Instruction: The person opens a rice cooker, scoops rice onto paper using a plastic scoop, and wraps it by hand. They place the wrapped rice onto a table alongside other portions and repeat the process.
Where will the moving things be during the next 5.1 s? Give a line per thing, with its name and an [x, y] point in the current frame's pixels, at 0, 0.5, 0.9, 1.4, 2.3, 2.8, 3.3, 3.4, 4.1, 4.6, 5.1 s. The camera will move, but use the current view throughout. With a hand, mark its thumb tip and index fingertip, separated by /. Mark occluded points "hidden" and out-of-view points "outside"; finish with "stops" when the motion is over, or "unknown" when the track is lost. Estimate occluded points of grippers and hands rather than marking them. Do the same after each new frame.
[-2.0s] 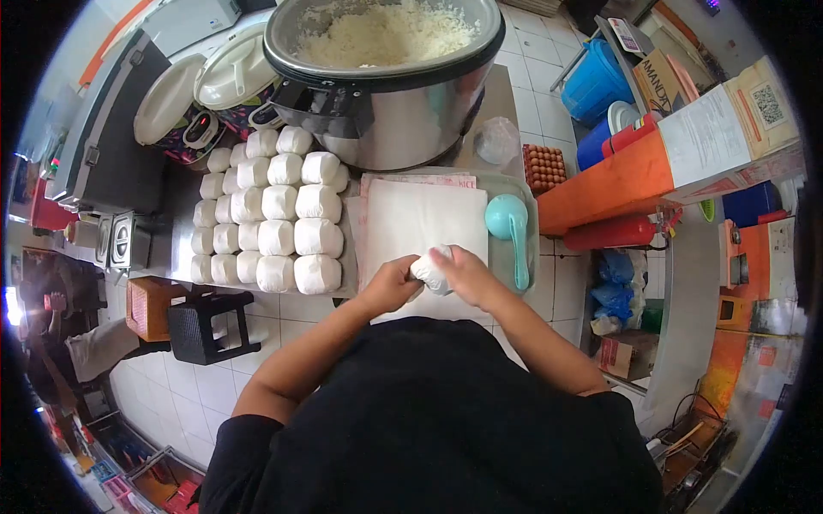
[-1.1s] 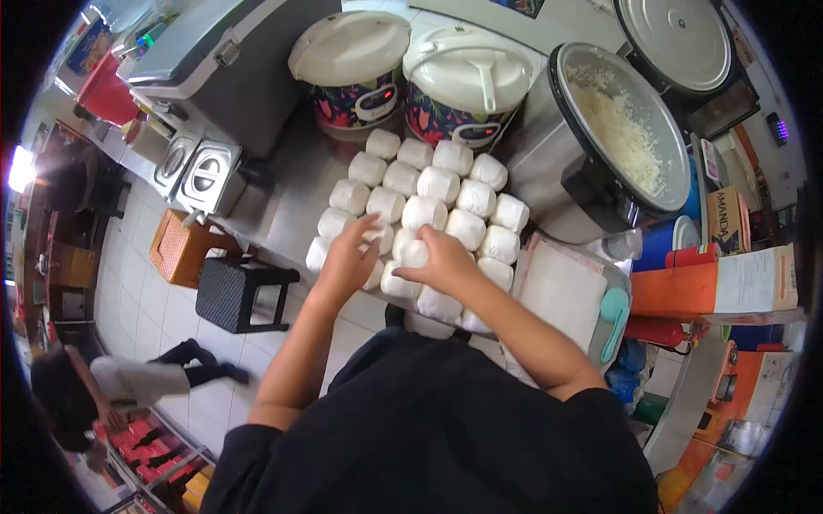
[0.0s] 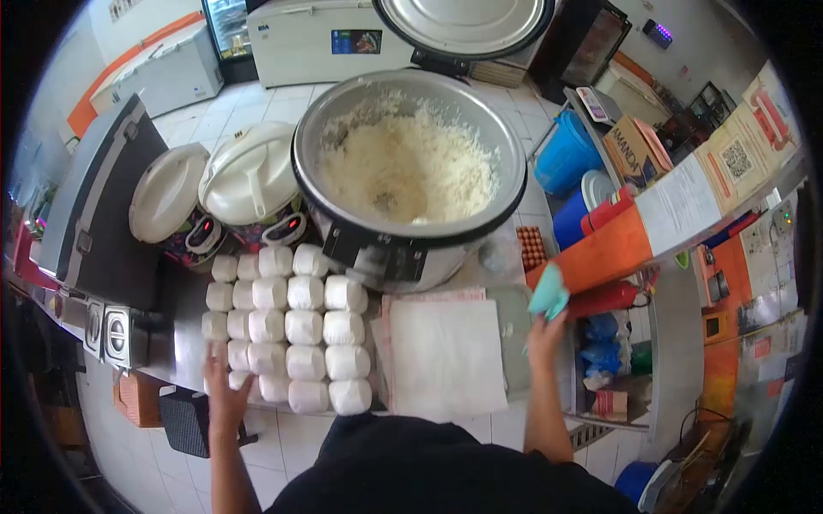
teal plastic rice scoop: [549, 294] [428, 196] [392, 219] [395, 169] [378, 208] [378, 201] [385, 157] [391, 177] [359, 208] [382, 191] [354, 189]
left hand: [249, 377]/[224, 342] [370, 254]/[297, 204] [359, 271]/[299, 222] [360, 267]/[298, 221] [360, 263]/[298, 211] [359, 259]/[298, 210] [360, 261]/[299, 212] [361, 258]/[299, 208] [362, 261]/[298, 207] [360, 256]/[300, 204] [358, 251]/[301, 205]
right hand: [538, 312]/[557, 296] [454, 176]/[457, 172] [420, 212]/[442, 211] [417, 172]/[430, 180] [407, 208]/[428, 209] [408, 200]/[430, 207] [417, 165]/[418, 168] [422, 176]/[428, 178] [392, 206]/[412, 217] [418, 190]/[434, 202] [384, 190]/[407, 200]

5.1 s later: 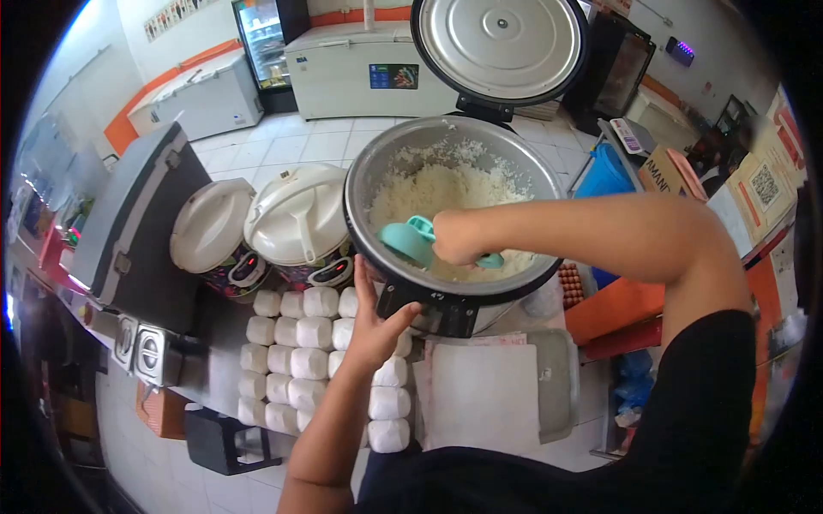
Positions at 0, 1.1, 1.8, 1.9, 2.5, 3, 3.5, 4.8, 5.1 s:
teal plastic rice scoop: [410, 240] [523, 379] [489, 398] [509, 388] [556, 368] stops
white paper rice wrapper: [482, 396] [482, 396] [482, 396] [482, 396] [489, 413] [492, 412] [490, 400] [494, 427] [487, 427]
mound of cooked rice: hidden [511, 392] [492, 405] [490, 406] [490, 406] [490, 406] [490, 406] hidden hidden
left hand: [416, 305]/[357, 256] [474, 431]/[432, 391] unknown
right hand: [442, 245]/[464, 255] [547, 376]/[550, 394] [513, 415]/[517, 393] [530, 409]/[537, 387] [506, 437]/[508, 427] [513, 408]/[515, 406] [525, 416]/[525, 404] [521, 426]/[520, 422] [510, 431]/[506, 428]

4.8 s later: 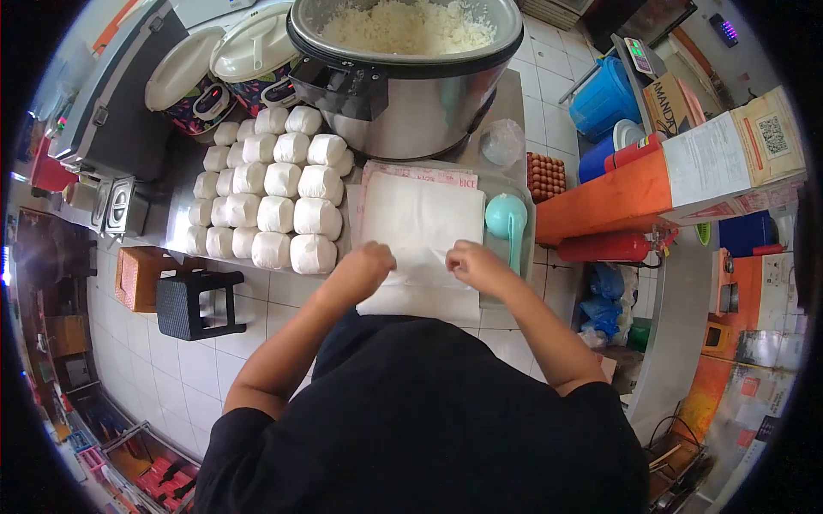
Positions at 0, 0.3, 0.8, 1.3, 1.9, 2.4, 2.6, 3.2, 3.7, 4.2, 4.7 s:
teal plastic rice scoop: [508, 221] [508, 221] [508, 221] [508, 221] [508, 221] [508, 221] [508, 221] [508, 221] [508, 221] [513, 218] [374, 1]
white paper rice wrapper: [420, 261] [417, 264] [417, 253] [418, 256] [382, 238] [230, 247] [218, 233] [236, 241] [246, 236] [241, 241] [238, 242]
left hand: [385, 267]/[387, 267] [392, 277]/[396, 275] [388, 241]/[384, 238] [401, 256]/[403, 238] [373, 263]/[372, 250] [209, 231]/[189, 195] [193, 222]/[180, 195] [238, 268]/[224, 232] [243, 257]/[234, 220] [247, 263]/[218, 220] [289, 91]/[259, 58]
right hand: [453, 270]/[453, 265] [444, 279]/[440, 275] [447, 254]/[446, 240] [441, 251]/[442, 249] [354, 246]/[376, 234] [194, 260]/[210, 225] [192, 251]/[206, 212] [224, 234]/[219, 211] [434, 225]/[441, 206] [514, 239]/[536, 222] outside

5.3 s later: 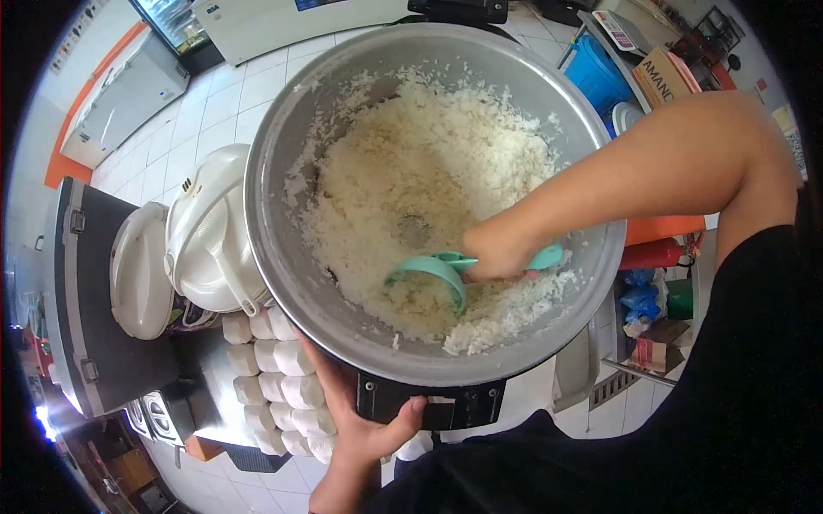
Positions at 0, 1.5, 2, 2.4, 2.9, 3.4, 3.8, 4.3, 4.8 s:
teal plastic rice scoop: [431, 276] [412, 293] [502, 302] [524, 386] [499, 375] [579, 335] stops
white paper rice wrapper: [527, 396] [527, 396] [527, 396] [527, 396] [527, 396] [527, 396] [527, 396] [509, 400] [513, 407]
mound of cooked rice: hidden [409, 324] [481, 333] [513, 393] [506, 386] [499, 380] stops
left hand: [419, 399]/[300, 325] [424, 401]/[295, 323] [421, 425]/[294, 332] [508, 444]/[459, 414] [502, 426]/[464, 409] [502, 437]/[471, 416] [494, 445]/[473, 420] [490, 441]/[484, 422] [486, 439]/[485, 431]
right hand: [471, 277]/[499, 277] [470, 304]/[497, 302] [567, 356]/[571, 354] [546, 390]/[550, 398] [525, 394]/[528, 373] [553, 403]/[559, 387] [530, 412]/[531, 399] [525, 402]/[529, 395] [531, 414]/[532, 402]

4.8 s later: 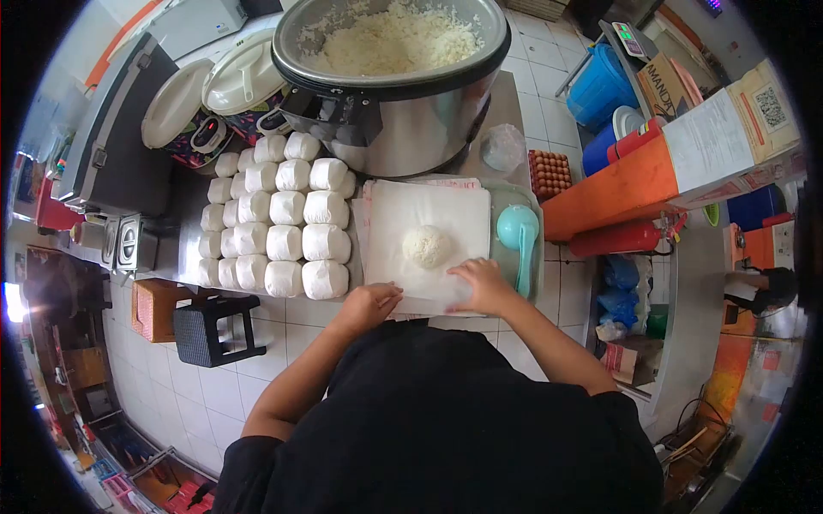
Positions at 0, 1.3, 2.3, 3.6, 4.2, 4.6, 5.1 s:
white paper rice wrapper: [426, 252] [423, 272] [427, 275] [317, 252] [206, 212] [227, 160] [241, 152]
mound of cooked rice: [427, 245] [419, 277] hidden hidden hidden hidden hidden
left hand: [398, 301]/[399, 294] [402, 248]/[396, 237] [403, 281]/[400, 272] [316, 273]/[307, 253] [186, 226]/[176, 195] [225, 173]/[215, 149] [245, 166]/[239, 142]
right hand: [452, 291]/[456, 280] [451, 261]/[454, 248] [451, 270]/[455, 260] [292, 258]/[309, 243] [196, 237]/[211, 205] [225, 155]/[230, 135] [492, 229]/[507, 215]

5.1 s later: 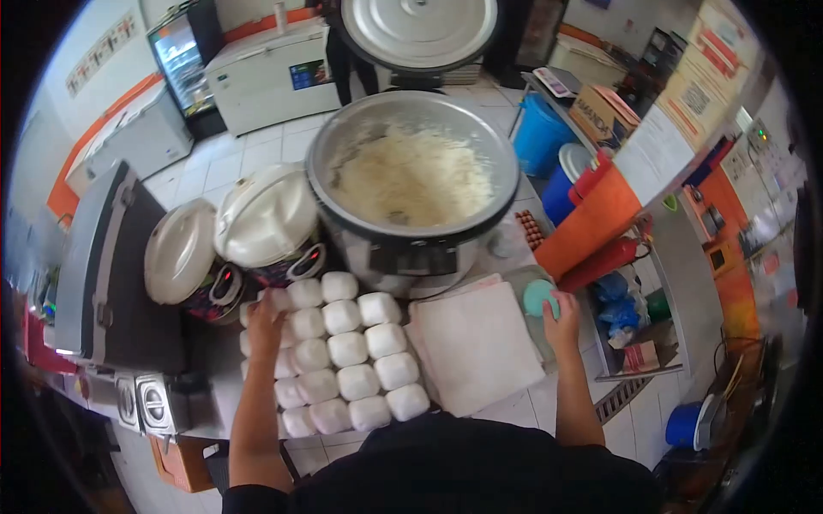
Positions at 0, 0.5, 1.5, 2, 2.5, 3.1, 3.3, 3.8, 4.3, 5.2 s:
teal plastic rice scoop: [540, 298] [552, 189] [414, 267] [404, 211] [417, 239] [417, 258] [426, 250] [413, 188] [399, 214] [485, 322]
mound of cooked rice: hidden hidden hidden hidden hidden [404, 238] [410, 232] [412, 188] [396, 223] [489, 339]
left hand: [283, 315]/[270, 292] [279, 305]/[273, 298] [407, 259]/[316, 223] [405, 257]/[315, 224] [406, 255]/[317, 216] [406, 255]/[319, 214] [403, 253]/[317, 216] [410, 249]/[318, 216] [409, 250]/[318, 219] [493, 380]/[437, 355]
right hand: [535, 309]/[542, 295] [560, 210]/[559, 188] [437, 225]/[450, 224] [430, 185]/[440, 186] [443, 199]/[446, 201] [440, 212]/[454, 210] [446, 198]/[458, 201] [453, 183]/[463, 189] [445, 204]/[459, 204] [515, 322]/[519, 329]

